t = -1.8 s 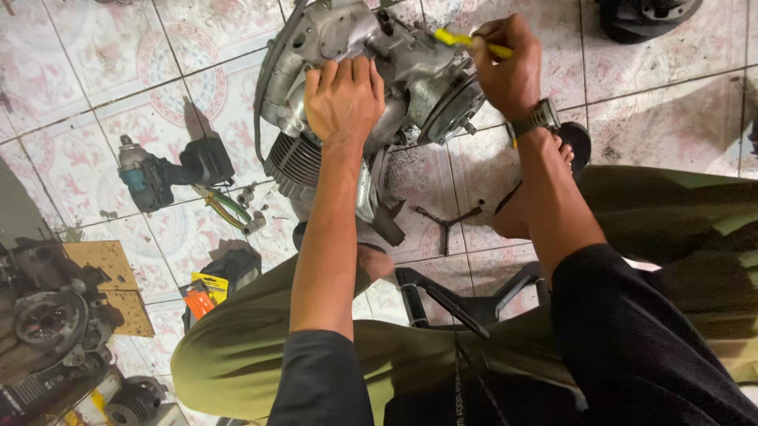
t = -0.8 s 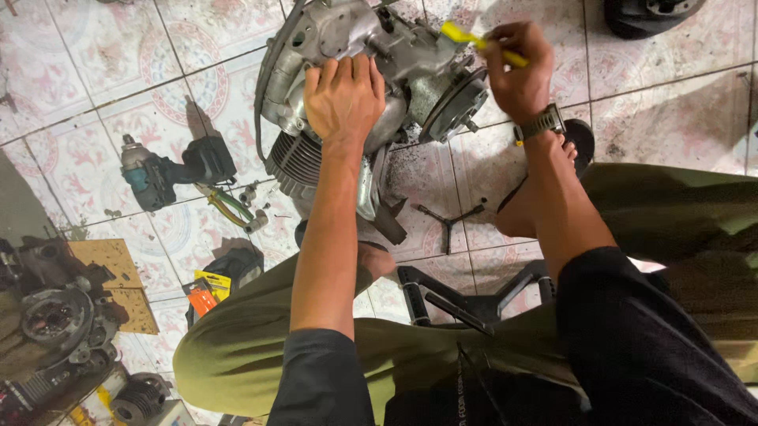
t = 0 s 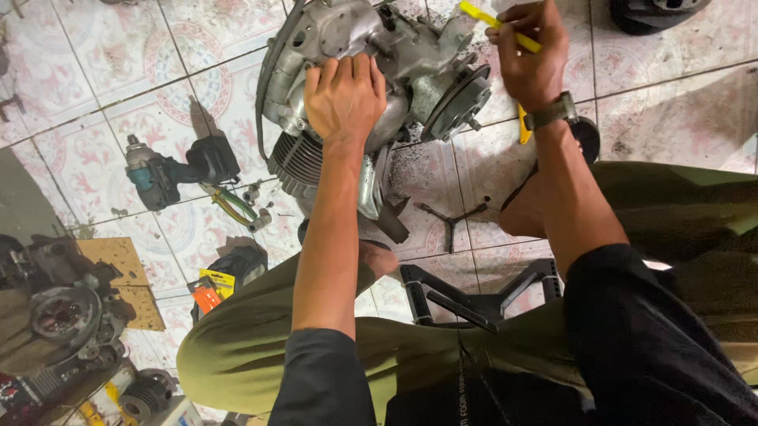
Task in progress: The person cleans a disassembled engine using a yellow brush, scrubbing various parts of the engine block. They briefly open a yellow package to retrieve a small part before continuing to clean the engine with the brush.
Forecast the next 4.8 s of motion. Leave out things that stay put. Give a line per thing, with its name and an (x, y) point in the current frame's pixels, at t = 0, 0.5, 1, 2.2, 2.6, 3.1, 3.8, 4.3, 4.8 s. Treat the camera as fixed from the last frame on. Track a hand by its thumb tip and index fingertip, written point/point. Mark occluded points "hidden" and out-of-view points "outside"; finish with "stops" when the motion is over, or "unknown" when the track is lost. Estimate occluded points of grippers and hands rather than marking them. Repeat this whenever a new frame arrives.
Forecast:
yellow brush with silver bristles: (500, 26) (485, 38) (480, 37) (497, 45) (496, 37) (456, 53) (456, 75) (483, 91) (386, 145)
left hand: (373, 57)/(360, 74) (371, 55)/(359, 74) (373, 55)/(360, 72) (368, 56)/(357, 72) (372, 58)/(358, 74) (372, 58)/(362, 77) (310, 66)/(305, 54) (242, 146)/(246, 126) (272, 194)/(283, 189)
right hand: (507, 22)/(507, 16) (496, 38)/(497, 32) (489, 32)/(497, 29) (511, 33)/(532, 16) (514, 15)/(513, 13) (468, 32)/(466, 42) (471, 68)/(489, 61) (507, 87)/(530, 79) (413, 146)/(431, 154)

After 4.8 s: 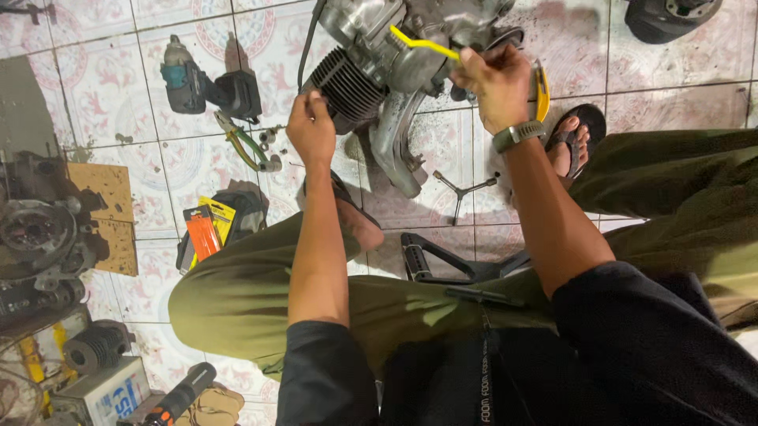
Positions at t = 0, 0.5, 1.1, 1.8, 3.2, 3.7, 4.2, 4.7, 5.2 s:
yellow brush with silver bristles: (441, 50) (414, 91) (403, 85) (451, 76) (475, 101) (497, 99) (491, 107) (490, 100) (469, 107)
small metal nut: hidden hidden (266, 148) (333, 103) (430, 91) (435, 96) (443, 97) (436, 105) (430, 108)
left hand: (314, 96)/(323, 99) (358, 170)/(358, 175) (283, 159)/(288, 167) (323, 109)/(328, 99) (422, 98)/(423, 93) (428, 104)/(435, 99) (438, 101)/(450, 99) (427, 105)/(434, 101) (425, 114)/(427, 110)
right hand: (466, 54)/(481, 62) (425, 102)/(428, 96) (411, 102)/(412, 92) (458, 90)/(453, 83) (471, 106)/(477, 100) (494, 103)/(498, 92) (490, 113)/(494, 99) (487, 108)/(491, 102) (469, 111)/(470, 103)

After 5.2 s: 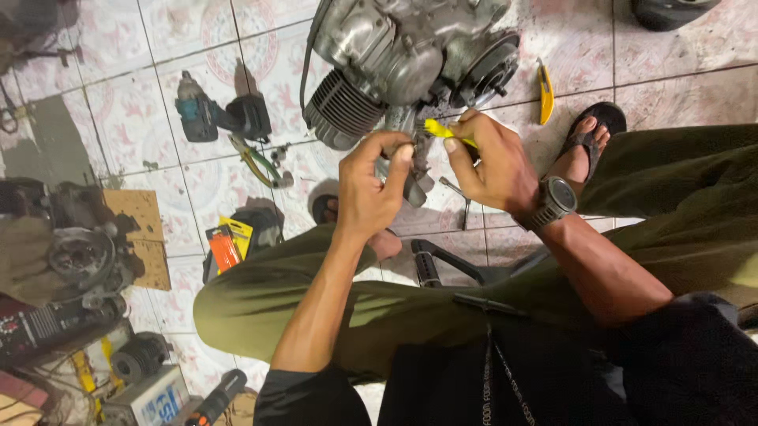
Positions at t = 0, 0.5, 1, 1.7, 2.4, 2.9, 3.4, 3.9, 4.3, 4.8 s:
yellow brush with silver bristles: (451, 135) (446, 136) (462, 113) (461, 120) (466, 120) (460, 130) (453, 143) (470, 134) (450, 145) (460, 136)
left hand: (408, 147)/(409, 142) (400, 144)/(401, 141) (406, 141)/(408, 135) (409, 140)/(409, 134) (414, 141)/(415, 136) (409, 141)/(414, 135) (406, 142)/(414, 136) (412, 145)/(428, 143) (412, 145)/(425, 150) (407, 145)/(417, 140)
right hand: (452, 138)/(453, 131) (461, 146)/(450, 143) (473, 122)/(466, 122) (469, 131)/(464, 127) (474, 131)/(470, 128) (469, 145)/(467, 147) (456, 156)/(456, 159) (478, 145)/(473, 144) (457, 155)/(456, 160) (463, 150)/(466, 149)

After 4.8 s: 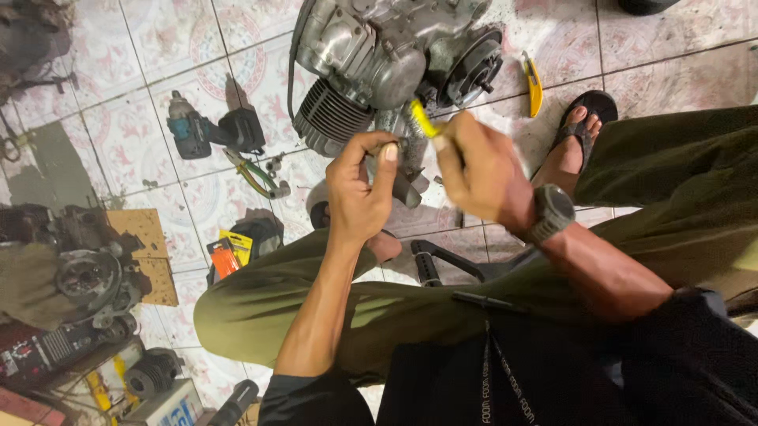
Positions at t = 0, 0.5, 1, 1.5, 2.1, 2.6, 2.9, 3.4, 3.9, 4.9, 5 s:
yellow brush with silver bristles: (434, 133) (436, 125) (431, 133) (437, 116) (331, 184) (331, 172) (364, 181) stops
small metal nut: (397, 144) (389, 147) (386, 150) (382, 146) (294, 198) (223, 244) (212, 271) hidden hidden hidden hidden
yellow brush package: (237, 250) (237, 250) (237, 250) (237, 250) (237, 250) (237, 250) (238, 246) (242, 237) (230, 212) (271, 210) (271, 210)
orange package: (224, 260) (224, 260) (224, 260) (224, 260) (224, 260) (224, 260) (225, 274) (233, 266) (244, 257) (207, 282) (207, 282)
left hand: (385, 145)/(395, 139) (377, 147)/(391, 144) (376, 150)/(390, 148) (374, 147)/(386, 146) (291, 204)/(303, 206) (218, 246)/(227, 248) (208, 270)/(216, 270) (223, 272)/(232, 270) (225, 259)/(233, 263) (206, 195)/(214, 190) (207, 193)/(214, 189)
right hand: (443, 145)/(446, 144) (447, 135)/(448, 141) (443, 142)/(444, 148) (442, 124)/(442, 121) (341, 196)/(332, 183) (333, 187)/(325, 173) (243, 242)/(245, 238) (249, 223)/(250, 224) (239, 188)/(245, 186) (263, 190)/(269, 178) (271, 208)/(271, 188)

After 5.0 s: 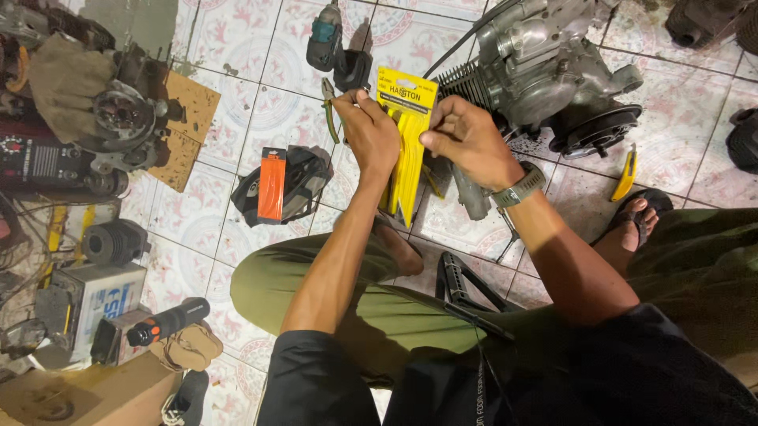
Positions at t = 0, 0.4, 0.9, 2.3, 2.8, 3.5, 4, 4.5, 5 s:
yellow brush with brass bristles: hidden hidden hidden (391, 125) (415, 126) (515, 114) (601, 143) (610, 141) (602, 135)
small metal nut: hidden hidden hidden hidden hidden (303, 82) (566, 117) (584, 110) (567, 116)
yellow brush package: (405, 142) (405, 128) (417, 121) (261, 195) (273, 182) stops
left hand: (359, 95)/(361, 97) (361, 86)/(361, 90) (361, 82)/(368, 87) (219, 187)/(226, 191) (238, 171)/(233, 172) (297, 87)/(305, 89) (565, 126)/(563, 114) (577, 114)/(576, 107) (560, 118)/(567, 113)
right hand: (421, 137)/(428, 121) (420, 136)/(428, 126) (415, 134)/(418, 114) (386, 124)/(393, 118) (403, 121)/(410, 139) (517, 124)/(522, 105) (590, 155)/(606, 150) (605, 151)/(620, 154) (599, 143)/(609, 146)

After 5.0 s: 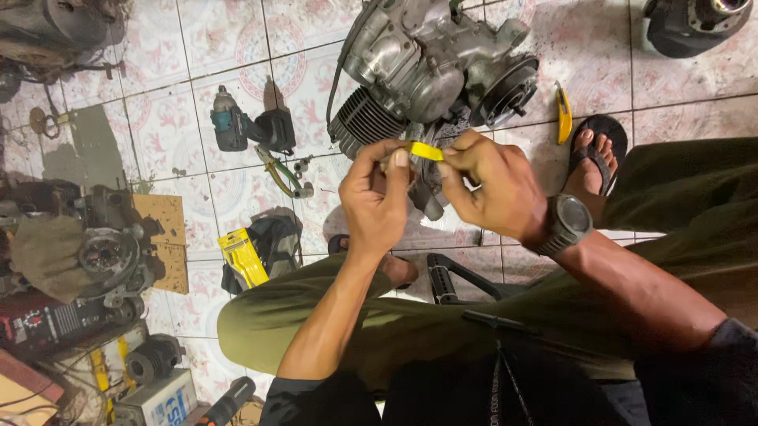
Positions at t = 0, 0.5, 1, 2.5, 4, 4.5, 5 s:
left hand: (399, 155)/(406, 146) (398, 159)/(405, 150) (393, 162)/(403, 152) (392, 161)/(402, 156) (389, 161)/(390, 151) stops

